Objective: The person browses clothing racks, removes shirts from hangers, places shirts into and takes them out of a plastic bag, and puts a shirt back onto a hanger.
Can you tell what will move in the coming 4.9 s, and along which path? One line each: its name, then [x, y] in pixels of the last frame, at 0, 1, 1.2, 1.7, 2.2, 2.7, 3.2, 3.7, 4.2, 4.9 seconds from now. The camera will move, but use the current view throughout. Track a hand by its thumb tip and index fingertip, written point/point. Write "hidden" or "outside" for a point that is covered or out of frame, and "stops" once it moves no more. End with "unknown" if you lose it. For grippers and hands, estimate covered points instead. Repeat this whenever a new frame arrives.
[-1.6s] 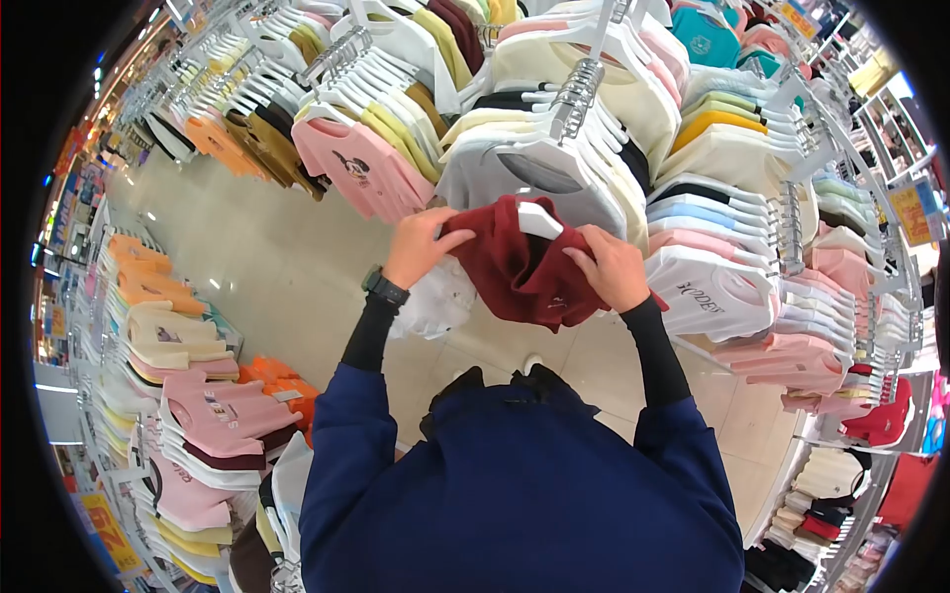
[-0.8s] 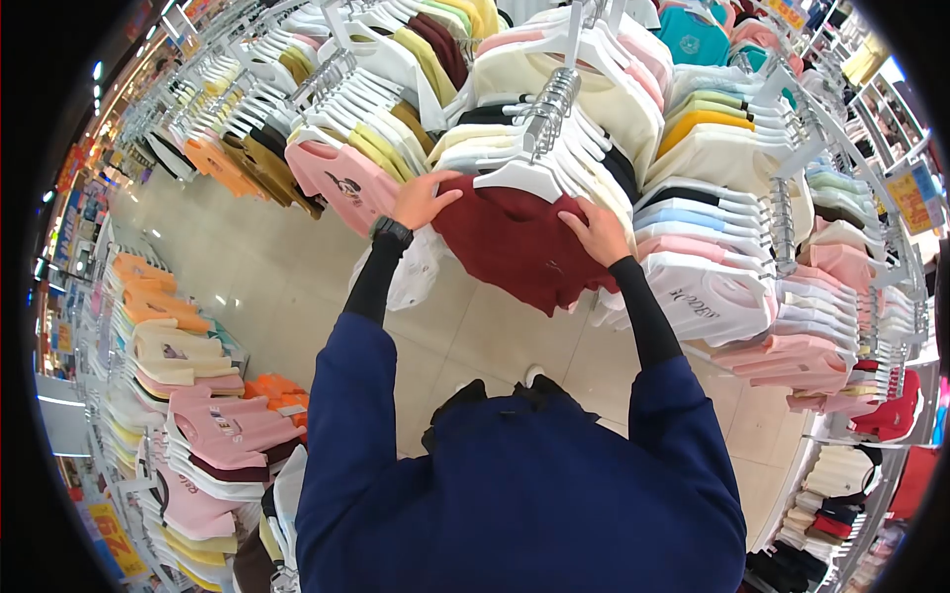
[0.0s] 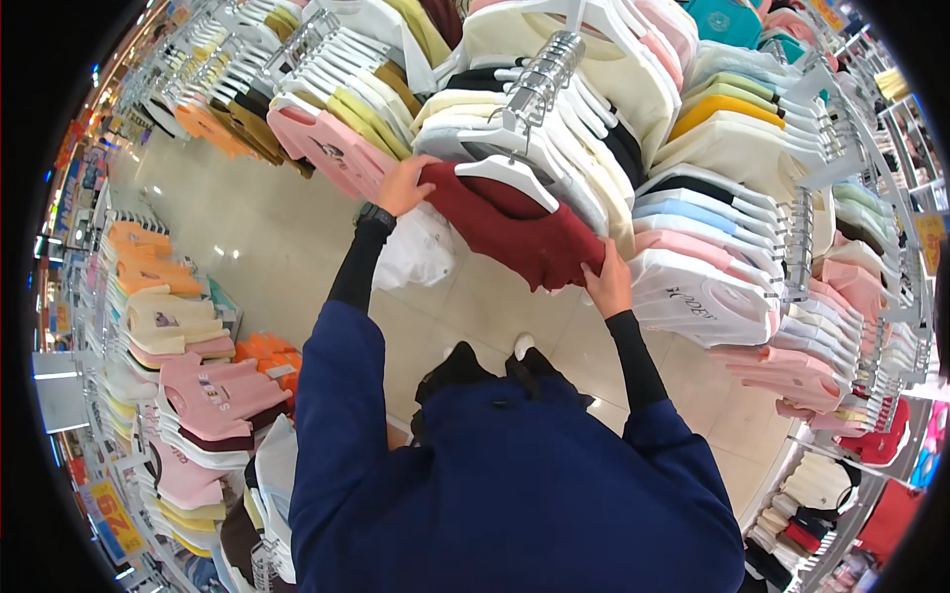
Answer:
maroon T-shirt on white hanger: [512, 225] [534, 216] [534, 216] [534, 216] hidden hidden hidden hidden hidden hidden
white plastic bag: [417, 249] [340, 257] [288, 262] [232, 281] [190, 247] [175, 220] [163, 212] [164, 183] [150, 202] [138, 175]
light green T-shirt: hidden hidden hidden hidden hidden [175, 228] [159, 220] [162, 206] [165, 195] [131, 154]
left hand: [435, 187]/[438, 164] [341, 216]/[339, 208] [266, 238]/[271, 225] [209, 249]/[213, 238] [169, 237]/[168, 234] [167, 219]/[171, 220] [153, 189]/[155, 192] [140, 174]/[141, 177] [139, 187]/[140, 190] [131, 179]/[133, 175]
right hand: [583, 263]/[598, 239] [588, 305]/[593, 305] [423, 273]/[425, 270] [231, 267]/[237, 259] [187, 237]/[194, 237] [168, 201]/[169, 199] [179, 208]/[179, 209] [189, 186]/[191, 187] [161, 198]/[160, 199] [131, 151]/[134, 145]

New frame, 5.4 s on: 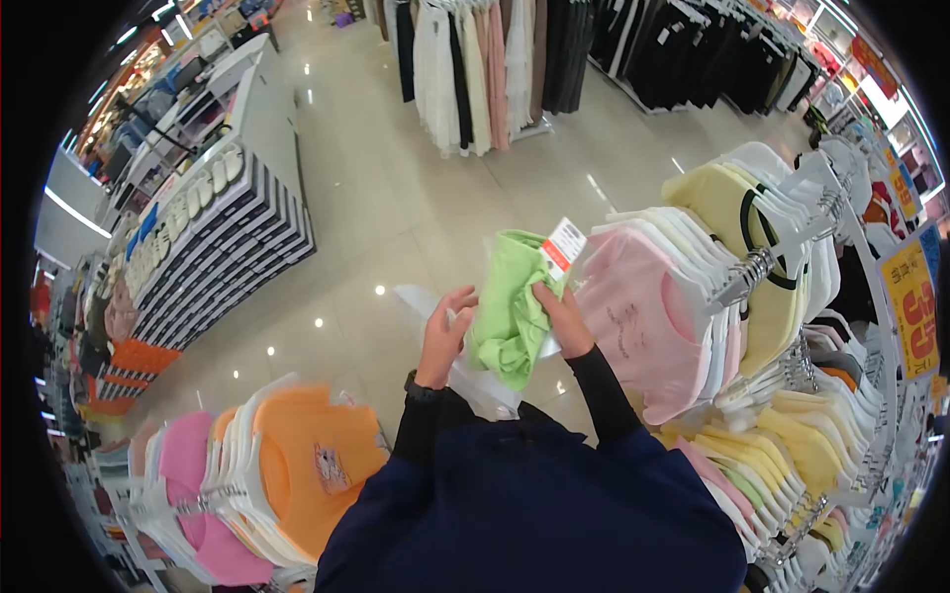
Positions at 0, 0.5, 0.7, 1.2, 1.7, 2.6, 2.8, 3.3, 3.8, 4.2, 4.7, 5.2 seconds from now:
white plastic bag: [475, 378] [428, 230] [437, 205] [508, 117] [588, 54] [716, 57] [742, 71] [720, 98] [771, 94] [797, 121] [829, 175] [835, 211]
light green T-shirt: [512, 307] [458, 181] [455, 148] [540, 130] [612, 105] [701, 61] [715, 58] [750, 123] [783, 114] [791, 130] [816, 178] [837, 225]
left hand: [469, 307]/[472, 296] [441, 164]/[451, 165] [444, 141]/[459, 147] [529, 103]/[534, 100] [619, 81]/[615, 83] [711, 57]/[711, 63] [718, 39]/[721, 47] [715, 76]/[715, 78] [780, 110]/[781, 115] [797, 131]/[801, 134] [821, 181]/[824, 183] [843, 226]/[843, 228]
right hand: [534, 284]/[530, 270] [494, 160]/[495, 155] [488, 130]/[495, 125] [555, 120]/[568, 124] [619, 113]/[625, 123] [648, 142]/[628, 149] [684, 141]/[673, 134] [780, 151]/[779, 148] [788, 119]/[795, 120] [794, 138]/[801, 141] [817, 183]/[821, 187] [834, 224]/[834, 229]

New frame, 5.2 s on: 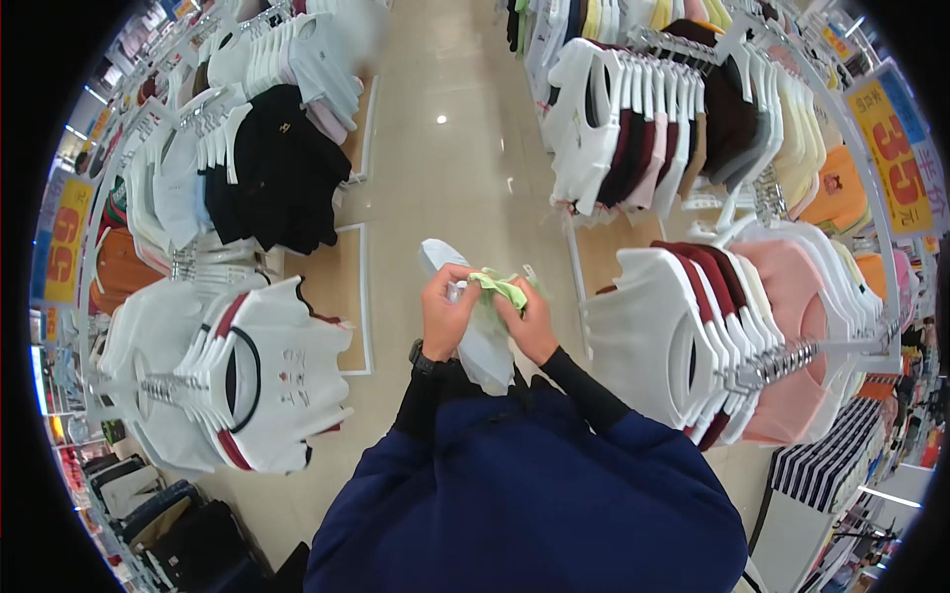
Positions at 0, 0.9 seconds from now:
white plastic bag: [478, 334] [326, 78]
light green T-shirt: [500, 296] [423, 94]
left hand: [477, 281]/[476, 275] [375, 49]/[372, 50]
right hand: [498, 302]/[505, 294] [501, 93]/[500, 96]

